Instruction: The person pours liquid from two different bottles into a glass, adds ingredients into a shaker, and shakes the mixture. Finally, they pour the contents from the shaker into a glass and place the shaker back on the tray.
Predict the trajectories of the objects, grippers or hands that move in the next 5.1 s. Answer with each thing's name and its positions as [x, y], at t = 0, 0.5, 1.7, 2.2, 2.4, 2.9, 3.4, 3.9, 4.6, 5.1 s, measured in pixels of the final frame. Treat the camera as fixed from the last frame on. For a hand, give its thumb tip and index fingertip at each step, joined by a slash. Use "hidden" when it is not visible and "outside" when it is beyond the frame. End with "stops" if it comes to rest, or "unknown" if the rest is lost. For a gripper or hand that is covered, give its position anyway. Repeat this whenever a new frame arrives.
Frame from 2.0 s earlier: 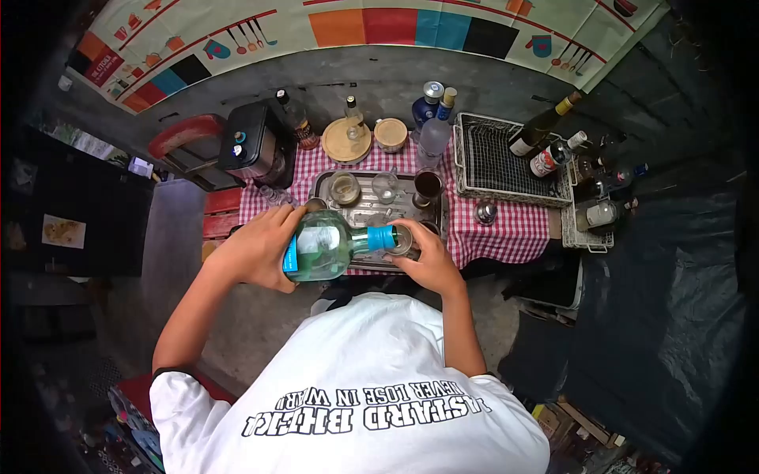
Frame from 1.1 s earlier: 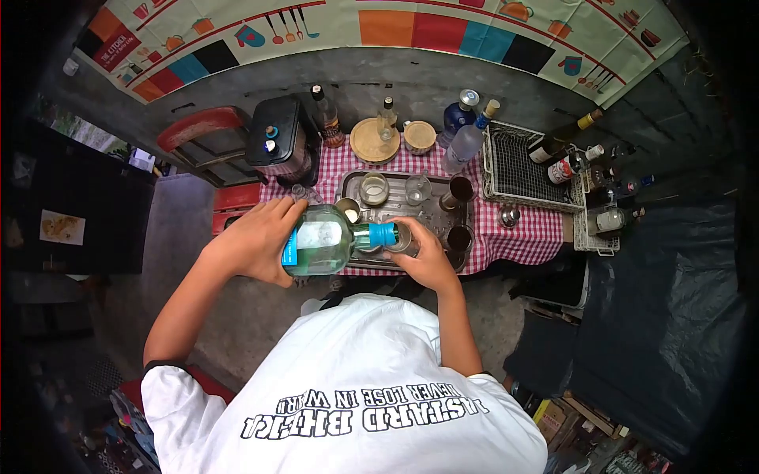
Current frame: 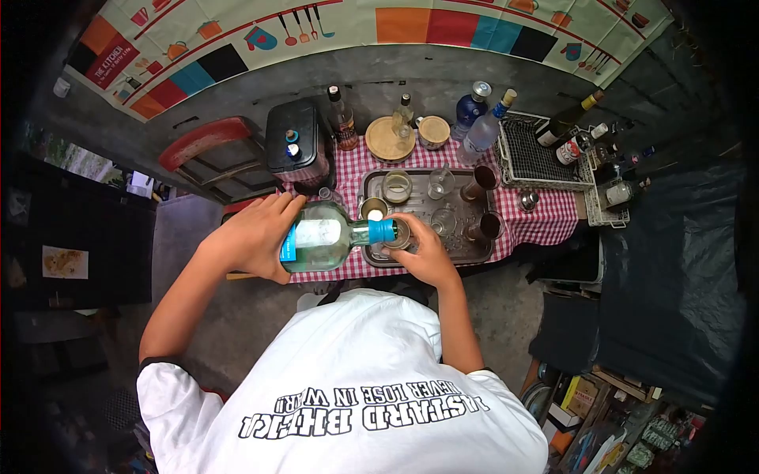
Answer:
green-tinted bottle with blue label: [325, 236] [313, 240] [293, 235] [300, 221] [300, 221] [300, 229] [295, 235] [291, 239] [413, 221] [439, 229]
small clear measuring glass: [397, 236] [385, 241] [390, 222] [384, 212] [385, 210] [384, 209] [392, 210] [416, 208] [490, 210] [506, 218]
left hand: [280, 275]/[301, 196] [269, 279]/[289, 202] [316, 253]/[274, 223] [318, 238]/[282, 215] [319, 238]/[281, 215] [320, 243]/[281, 222] [316, 247]/[279, 226] [313, 268]/[276, 230] [392, 267]/[392, 189] [412, 275]/[415, 194]
right hand: [384, 250]/[388, 217] [371, 258]/[377, 223] [377, 231]/[386, 209] [380, 224]/[389, 204] [382, 224]/[392, 204] [383, 219]/[390, 199] [383, 220]/[391, 199] [404, 222]/[413, 195] [478, 231]/[485, 190] [498, 237]/[500, 201]

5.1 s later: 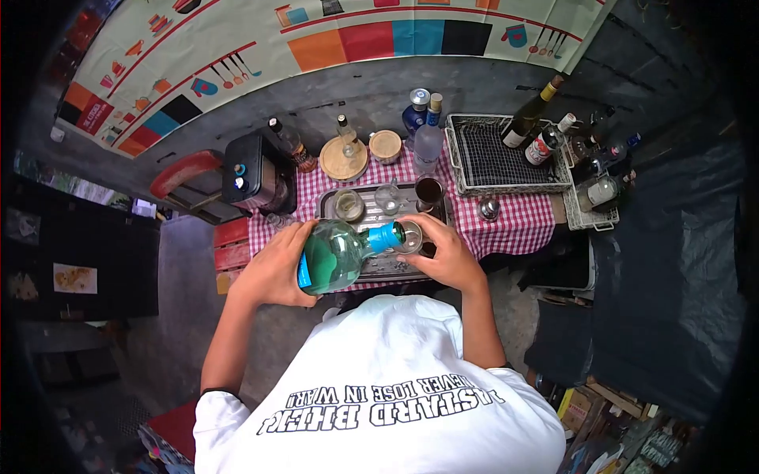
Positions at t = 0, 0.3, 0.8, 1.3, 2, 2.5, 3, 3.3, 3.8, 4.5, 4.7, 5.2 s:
green-tinted bottle with blue label: [338, 254] [343, 264] [338, 267] [314, 267] [262, 266] [238, 264] [224, 261] [222, 262] [217, 263] [207, 266] [206, 268] [216, 268]
small clear measuring glass: [408, 238] [415, 244] [411, 249] [387, 249] [330, 248] [301, 248] [284, 252] [280, 257] [277, 262] [265, 264] stops
left hand: [312, 297]/[311, 222] [316, 305]/[316, 228] [307, 310]/[310, 231] [283, 308]/[288, 231] [235, 304]/[236, 235] [214, 300]/[217, 235] [200, 293]/[205, 232] [198, 291]/[206, 231] [192, 290]/[203, 231] [186, 291]/[193, 238] [185, 291]/[193, 239] [195, 295]/[200, 242]
right hand: [401, 259]/[400, 221] [410, 264]/[407, 226] [408, 271]/[401, 233] [383, 270]/[377, 233] [326, 270]/[320, 234] [297, 269]/[290, 235] [278, 270]/[276, 238] [274, 274]/[275, 241] [269, 279]/[272, 247] [259, 280]/[259, 250] stops

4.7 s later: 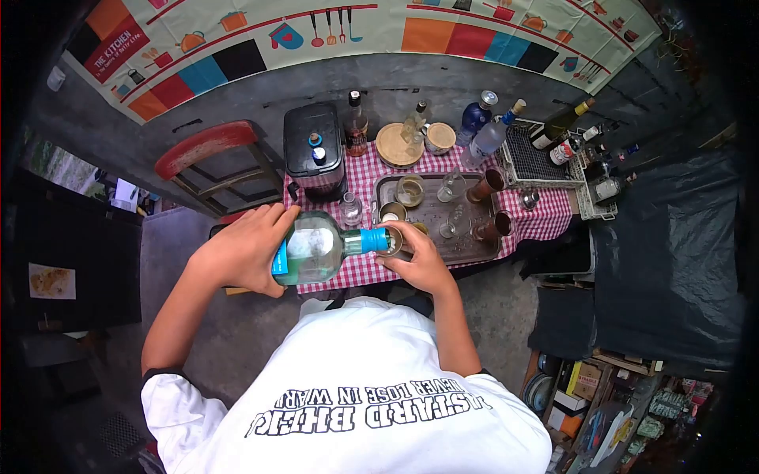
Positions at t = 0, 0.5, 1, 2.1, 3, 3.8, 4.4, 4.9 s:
green-tinted bottle with blue label: [315, 248] [321, 249] [321, 240] [322, 223] [320, 235] [344, 233] [434, 228] [461, 233]
small clear measuring glass: [389, 242] [393, 241] [407, 234] [408, 213] [406, 206] [428, 214] [498, 210] [513, 218]
left hand: [275, 283]/[294, 209] [283, 287]/[295, 215] [330, 274]/[302, 223] [342, 238]/[303, 212] [338, 248]/[301, 223] [354, 273]/[323, 213] [419, 272]/[410, 199] [440, 276]/[439, 200]
right hand: [379, 261]/[381, 225] [381, 264]/[384, 225] [397, 251]/[401, 221] [401, 224]/[408, 203] [400, 217]/[407, 200] [420, 228]/[423, 198] [493, 228]/[494, 192] [509, 235]/[510, 200]

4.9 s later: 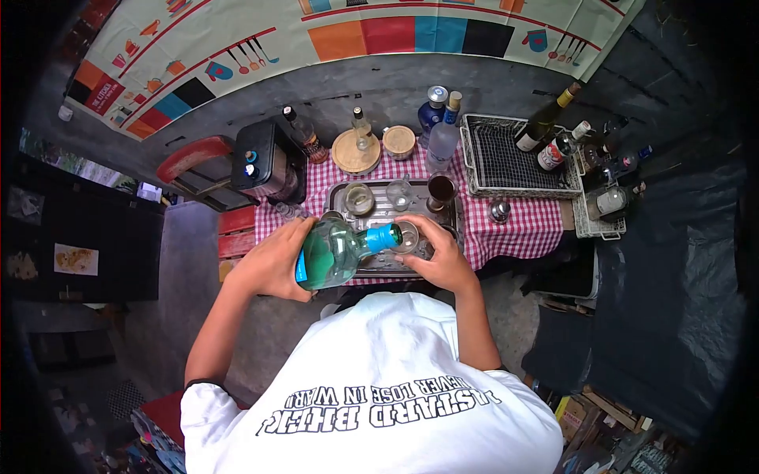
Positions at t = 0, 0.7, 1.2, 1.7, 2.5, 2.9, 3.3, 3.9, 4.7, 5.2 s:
green-tinted bottle with blue label: [336, 251] [346, 258] [337, 254] [298, 245] [224, 241] [206, 246] [197, 251] [193, 255] [194, 261] [216, 244]
small clear measuring glass: [406, 238] [414, 242] [406, 242] [380, 239] [318, 239] [295, 244] [283, 248] [280, 253] [276, 255] [286, 243]
left hand: [306, 292]/[311, 218] [309, 299]/[317, 222] [301, 293]/[310, 218] [274, 289]/[284, 215] [222, 279]/[231, 217] [206, 280]/[215, 220] [198, 281]/[208, 224] [195, 282]/[205, 226] [203, 286]/[208, 231] [249, 271]/[221, 225]
right hand: [400, 258]/[401, 217] [406, 264]/[405, 225] [400, 261]/[397, 225] [372, 259]/[370, 222] [313, 255]/[308, 223] [291, 258]/[286, 229] [282, 263]/[276, 233] [276, 268]/[272, 238] [271, 270]/[270, 240] [276, 261]/[283, 230]

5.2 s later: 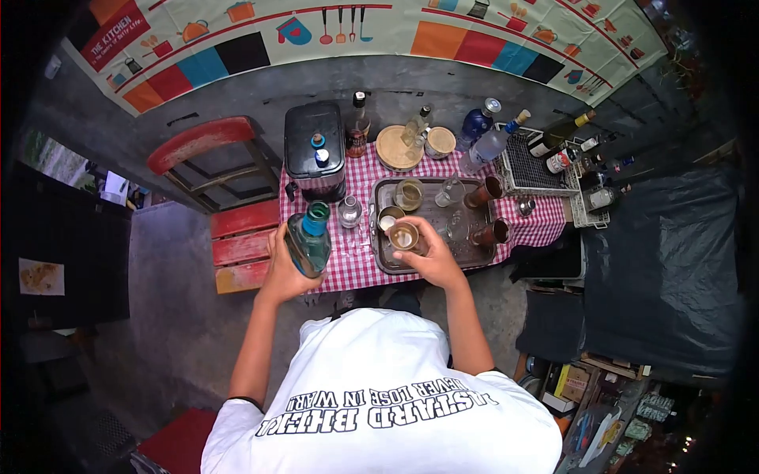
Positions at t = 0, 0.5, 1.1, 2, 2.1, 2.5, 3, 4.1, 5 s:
green-tinted bottle with blue label: [308, 243] [305, 213] [303, 208] [310, 230] stops
small clear measuring glass: [404, 237] [411, 220] [406, 216] [406, 217] [410, 212] [450, 222] [465, 229] [452, 226] [419, 235]
clear bottle with dark blue label: [350, 212] [350, 212] [350, 212] [350, 212] [350, 212] [350, 212] [347, 209] [394, 237] [354, 241]
left hand: [322, 275]/[284, 221] [335, 247]/[295, 217] [333, 234]/[291, 212] [331, 249]/[291, 230] [331, 258]/[297, 245] [359, 243]/[329, 223] [358, 213]/[337, 204] [398, 248]/[371, 219] [366, 251]/[348, 213]
right hand: [394, 258]/[397, 223] [404, 233]/[409, 209] [405, 229]/[407, 208] [403, 230]/[407, 212] [408, 228]/[410, 210] [442, 235]/[442, 213] [460, 242]/[459, 219] [443, 240]/[445, 212] [407, 253]/[413, 219]

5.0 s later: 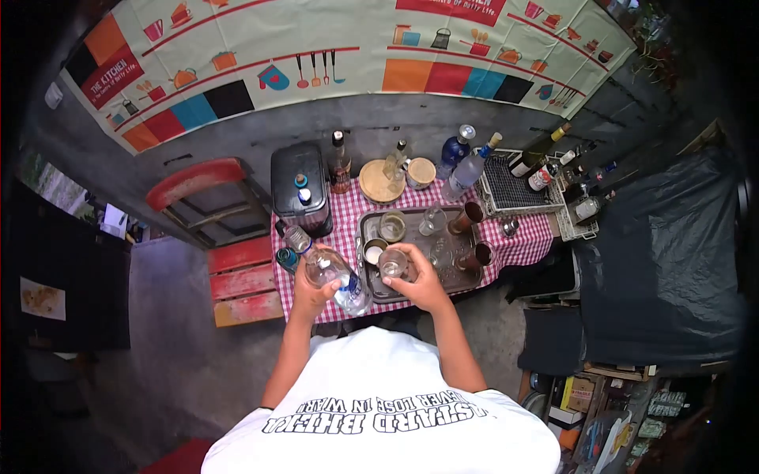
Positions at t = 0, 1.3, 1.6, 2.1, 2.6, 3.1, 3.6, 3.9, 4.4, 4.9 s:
small clear measuring glass: [395, 264] [416, 247] [435, 253] [448, 271] [455, 275] [455, 275] [450, 271] stops
clear bottle with dark blue label: [330, 273] [371, 258] [392, 267] [413, 285] [428, 290] [429, 291] [428, 288] [429, 286] [429, 280] [429, 278]
left hand: [343, 281]/[328, 247] [378, 282]/[371, 237] [392, 287]/[391, 245] [401, 306]/[405, 260] [411, 310]/[417, 267] [410, 310]/[418, 266] [407, 310]/[413, 264] [407, 307]/[413, 264] [404, 304]/[412, 255] [401, 302]/[411, 255]
right hand: [384, 281]/[388, 250] [409, 273]/[409, 228] [431, 277]/[430, 235] [448, 291]/[443, 254] [456, 296]/[452, 260] [452, 297]/[450, 259] [450, 292]/[445, 255] [450, 291]/[445, 255] stops

